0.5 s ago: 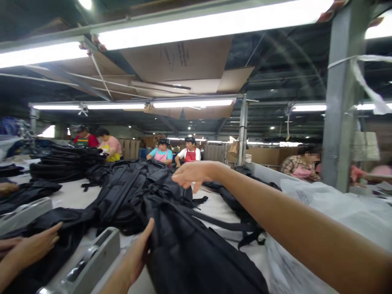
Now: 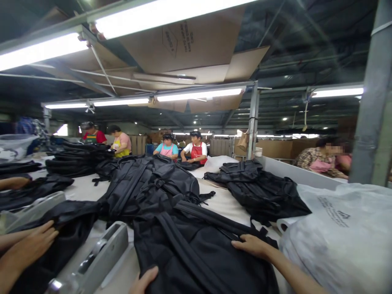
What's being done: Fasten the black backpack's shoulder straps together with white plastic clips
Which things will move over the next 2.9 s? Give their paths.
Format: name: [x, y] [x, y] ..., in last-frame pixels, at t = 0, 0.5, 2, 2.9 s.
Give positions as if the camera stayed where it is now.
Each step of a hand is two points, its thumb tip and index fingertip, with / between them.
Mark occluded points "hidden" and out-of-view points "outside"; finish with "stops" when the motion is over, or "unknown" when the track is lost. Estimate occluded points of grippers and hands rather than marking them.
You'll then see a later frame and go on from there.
black backpack: [202, 253] [203, 275] [186, 252] [178, 241]
left hand: [157, 263]/[155, 249] [157, 237]/[159, 233] [172, 232]/[173, 229] [166, 212]/[166, 217]

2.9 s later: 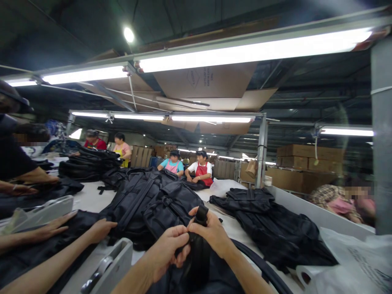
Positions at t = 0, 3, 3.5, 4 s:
black backpack: [205, 268] outside [205, 289] outside
left hand: [195, 233]/[190, 240] [173, 240]/[176, 238] [184, 229]/[187, 224] [178, 265]/[173, 282]

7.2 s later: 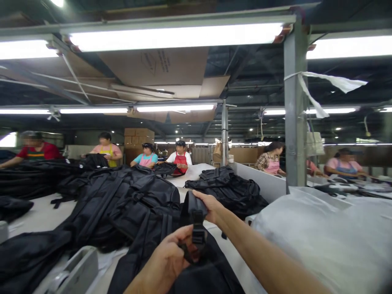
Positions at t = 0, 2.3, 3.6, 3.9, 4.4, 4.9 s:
black backpack: [168, 257] [178, 258] [178, 264] [181, 250] [178, 263] [183, 253]
left hand: [189, 253]/[201, 229] [213, 211]/[224, 216] [219, 201]/[223, 213] [213, 211]/[222, 218] [197, 218]/[209, 232] [180, 230]/[179, 231]

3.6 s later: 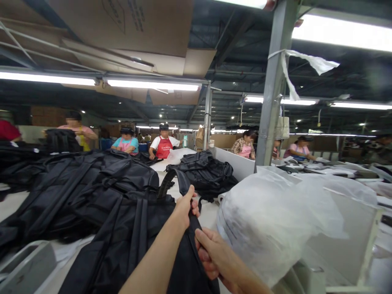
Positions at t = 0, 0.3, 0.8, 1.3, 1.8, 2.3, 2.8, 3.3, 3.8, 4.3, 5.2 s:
black backpack: [141, 249] [144, 235] [139, 249] [145, 239] [152, 229] [155, 223] [160, 224] [155, 228] [153, 230] [157, 229] [156, 229]
left hand: [191, 183]/[194, 194] [184, 193]/[192, 198] [164, 201]/[175, 215] [143, 216]/[143, 216] [143, 216]/[143, 215] [153, 223]/[152, 215] [147, 223]/[150, 216] [155, 232]/[154, 220] [151, 226]/[152, 221] [155, 225]/[153, 217] [160, 224]/[156, 219]
right hand: [193, 225]/[197, 243] [190, 221]/[193, 224] [175, 235]/[173, 240] [159, 231]/[161, 253] [156, 238]/[154, 230] [159, 230]/[160, 226] [160, 230]/[167, 225] [161, 233]/[160, 228] [161, 232]/[160, 233] [164, 231]/[167, 231] [160, 227]/[163, 232]

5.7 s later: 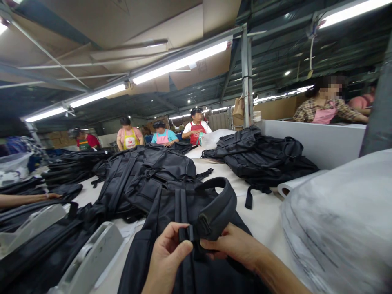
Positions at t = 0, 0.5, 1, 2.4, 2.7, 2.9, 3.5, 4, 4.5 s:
black backpack: [190, 245] [191, 246] [181, 251] [171, 235] [169, 238] [173, 256] [188, 251] [183, 255] [170, 262]
left hand: [191, 239]/[188, 230] [191, 238]/[189, 228] [218, 226]/[212, 229] [231, 175]/[238, 179] unknown
right hand: [199, 242]/[203, 242] [197, 240]/[207, 248] [218, 232]/[211, 216] [241, 255]/[243, 255] [237, 255]/[242, 265] [238, 255]/[246, 269] [241, 254]/[241, 241] [250, 253]/[240, 243] [222, 253]/[219, 220]

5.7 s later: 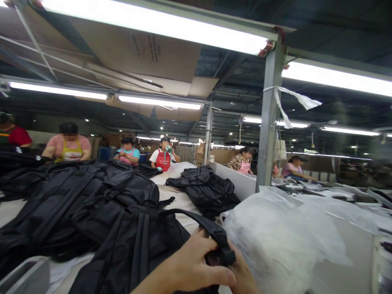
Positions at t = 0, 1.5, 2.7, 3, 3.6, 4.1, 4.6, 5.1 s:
black backpack: [141, 255] [159, 249] [156, 248] [159, 248] [156, 249] [156, 256] [155, 260] [155, 266]
left hand: [234, 278]/[232, 260] [220, 280]/[228, 257] [217, 286]/[232, 247] [222, 292]/[227, 276] [217, 290]/[222, 276] [224, 258]/[215, 275] [211, 231]/[209, 247] [213, 235]/[207, 247]
right hand: [208, 255]/[208, 244] [233, 283]/outside [226, 290]/[226, 266] outside/[234, 276] outside/[230, 274] outside [211, 285]/[209, 256] [212, 278]/[206, 274]

